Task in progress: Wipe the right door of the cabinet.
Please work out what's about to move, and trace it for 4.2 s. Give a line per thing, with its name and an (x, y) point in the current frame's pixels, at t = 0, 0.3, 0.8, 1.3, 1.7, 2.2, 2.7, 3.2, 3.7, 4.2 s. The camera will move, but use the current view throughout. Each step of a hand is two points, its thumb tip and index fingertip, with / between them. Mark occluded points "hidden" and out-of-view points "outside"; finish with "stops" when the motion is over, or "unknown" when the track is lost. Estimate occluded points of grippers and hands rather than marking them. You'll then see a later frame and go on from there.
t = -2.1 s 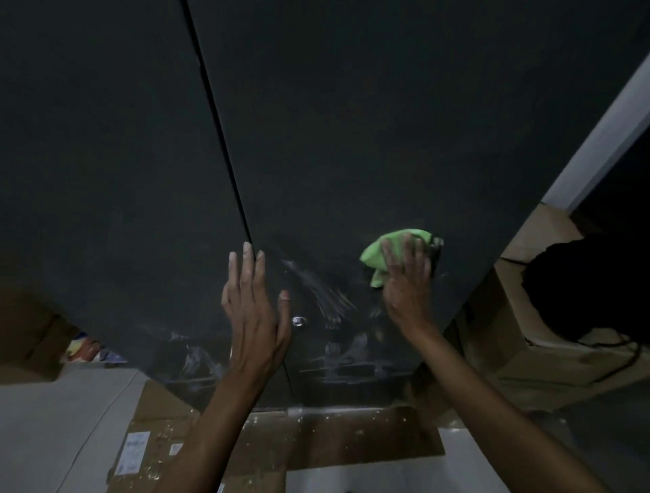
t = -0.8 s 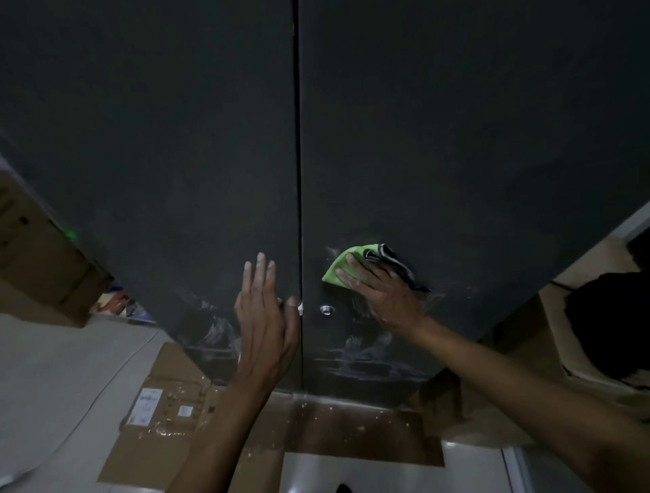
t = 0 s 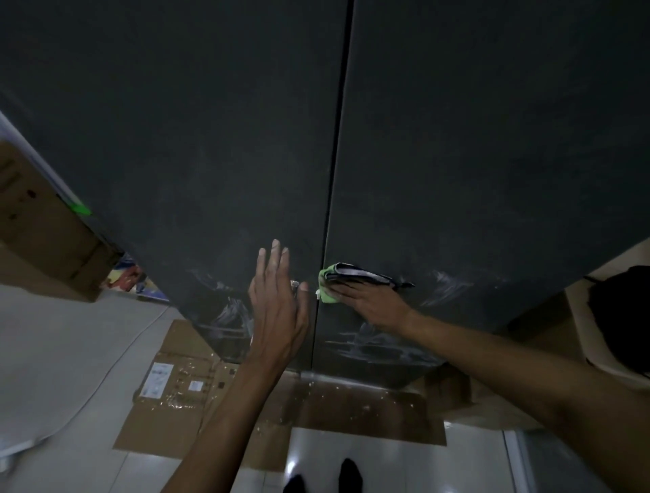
green cleaning cloth: (348, 281) (374, 266) (532, 239) (401, 238) (458, 265) (530, 278) (470, 295) (464, 303) stops
left hand: (300, 283)/(283, 250) (309, 281)/(294, 251) (348, 288)/(337, 255) (349, 286)/(333, 251) (379, 288)/(367, 252) (387, 295)/(378, 259) (385, 295)/(378, 260) (387, 302)/(377, 270) (354, 310)/(347, 280) (365, 316)/(361, 288)
right hand: (359, 298)/(329, 282) (380, 281)/(355, 262) (501, 243)/(542, 222) (382, 256)/(387, 223) (438, 282)/(447, 252) (505, 278)/(541, 268) (440, 294)/(469, 283) (449, 317)/(470, 292) (438, 307)/(470, 293) (438, 306)/(472, 290)

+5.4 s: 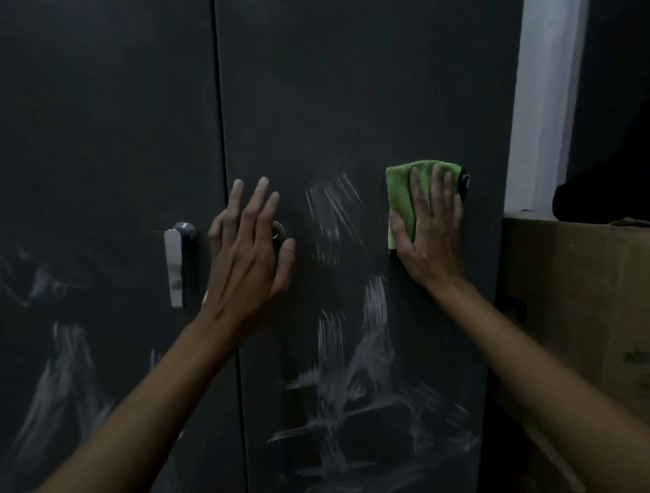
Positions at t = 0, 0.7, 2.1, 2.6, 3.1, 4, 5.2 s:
green cleaning cloth: (424, 201) (292, 188) (383, 226) (399, 238) (320, 268) (394, 273) (301, 353)
left hand: (285, 239)/(270, 194) (248, 237)/(232, 197) (271, 252)/(260, 213) (243, 271)/(232, 233) (252, 281)/(241, 241) (281, 313)/(273, 272) (236, 361)/(228, 324)
right hand: (396, 212)/(420, 171) (273, 222)/(262, 180) (384, 249)/(368, 213) (373, 250)/(390, 216) (321, 292)/(303, 260) (380, 296)/(380, 258) (304, 379)/(273, 357)

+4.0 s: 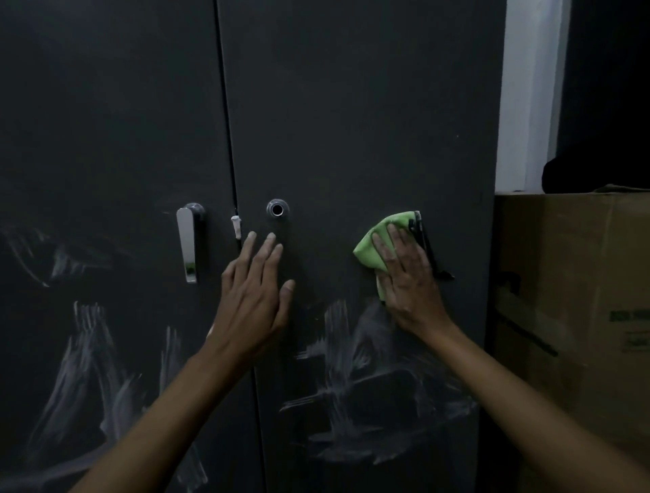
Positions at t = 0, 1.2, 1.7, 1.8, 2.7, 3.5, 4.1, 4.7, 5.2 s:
green cleaning cloth: (393, 245) (308, 325) (287, 268) (286, 272) (435, 292) (326, 295) (442, 243) (433, 302) (428, 316)
left hand: (290, 281)/(279, 246) (249, 328)/(239, 297) (250, 327)/(240, 294) (248, 332)/(239, 299) (288, 342)/(279, 311) (290, 330)/(280, 298) (303, 325)/(293, 294) (319, 350)/(306, 318) (325, 353)/(312, 321)
right hand: (381, 268)/(380, 231) (311, 350)/(282, 329) (295, 288)/(268, 260) (290, 298)/(267, 269) (421, 308)/(431, 271) (338, 314)/(312, 285) (425, 260)/(435, 225) (416, 319)/(421, 284) (412, 334)/(419, 303)

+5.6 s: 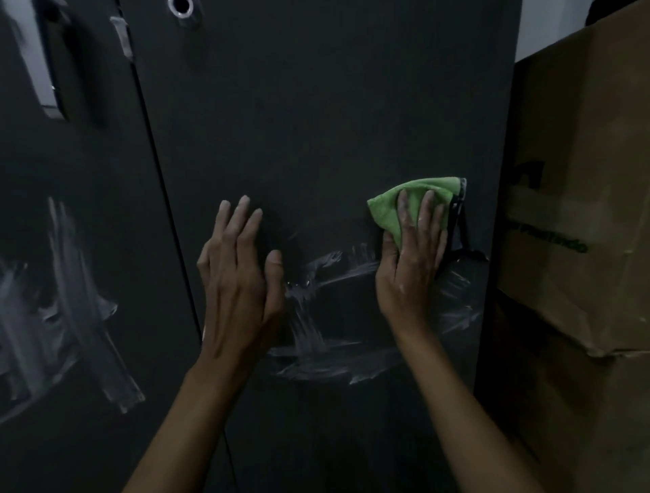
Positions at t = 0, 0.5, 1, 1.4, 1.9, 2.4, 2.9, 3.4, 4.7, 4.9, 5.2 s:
green cleaning cloth: (417, 211) (417, 223) (273, 263) (391, 228) (336, 235) (250, 313) (227, 228) (223, 250) (249, 309) (265, 366) (260, 298)
left hand: (268, 252)/(252, 212) (247, 253)/(230, 210) (195, 263)/(182, 229) (226, 285)/(218, 246) (176, 274)/(172, 237) (173, 300)/(170, 261) (144, 276)/(143, 238) (250, 297)/(234, 261) (293, 338)/(272, 297) (293, 396)/(287, 355) (298, 326)/(285, 283)
right hand: (388, 232)/(407, 195) (390, 242)/(413, 207) (266, 303)/(249, 255) (373, 255)/(383, 211) (307, 257)/(322, 217) (239, 356)/(222, 315) (217, 269)/(206, 219) (287, 258)/(260, 240) (423, 237)/(395, 241) (397, 236)/(371, 241) (391, 229)/(364, 233)

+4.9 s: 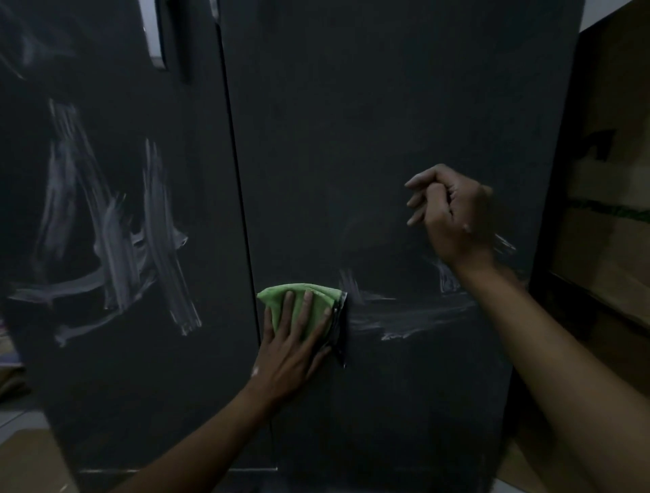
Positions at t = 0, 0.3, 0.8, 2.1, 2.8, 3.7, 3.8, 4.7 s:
green cleaning cloth: (303, 313) (304, 245) (342, 281) (386, 283) (410, 224) (457, 210) (456, 211) (501, 238)
left hand: (326, 344)/(324, 305) (336, 276)/(327, 233) (366, 316)/(363, 277) (403, 321)/(411, 281) (438, 260)/(439, 219) (479, 245)/(489, 205) (479, 246)/(489, 206) (524, 276)/(539, 234)
right hand: (438, 184)/(411, 189) (432, 174)/(405, 179) (490, 171)/(464, 177) (540, 177)/(511, 191) (564, 172)/(532, 187) (610, 167)/(572, 184) (595, 178)/(561, 192) (582, 196)/(564, 198)

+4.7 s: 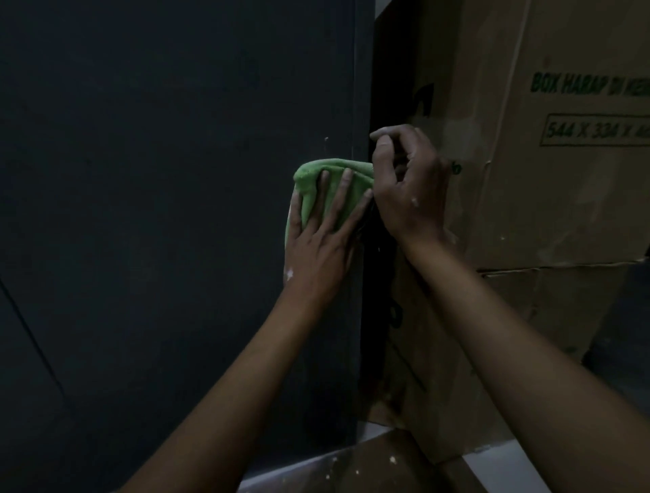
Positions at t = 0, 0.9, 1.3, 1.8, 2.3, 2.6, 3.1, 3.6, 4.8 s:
green cleaning cloth: (332, 193) (315, 341) (304, 339) (318, 130) (265, 285) (203, 348) (122, 373) (74, 274) (112, 417)
left hand: (357, 233)/(364, 187) (279, 369)/(314, 334) (292, 371)/(324, 330) (331, 167)/(325, 107) (255, 312)/(269, 277) (178, 375)/(212, 342) (97, 400)/(129, 362) (121, 305)/(68, 260) (2, 455)/(0, 418)
right hand: (385, 141)/(374, 144) (365, 153)/(352, 168) (386, 143)/(369, 162) (402, 151)/(383, 169) (317, 164)/(305, 178) (250, 204)/(244, 213) (206, 213)/(205, 222) (93, 301)/(86, 287) (140, 442)/(99, 419)

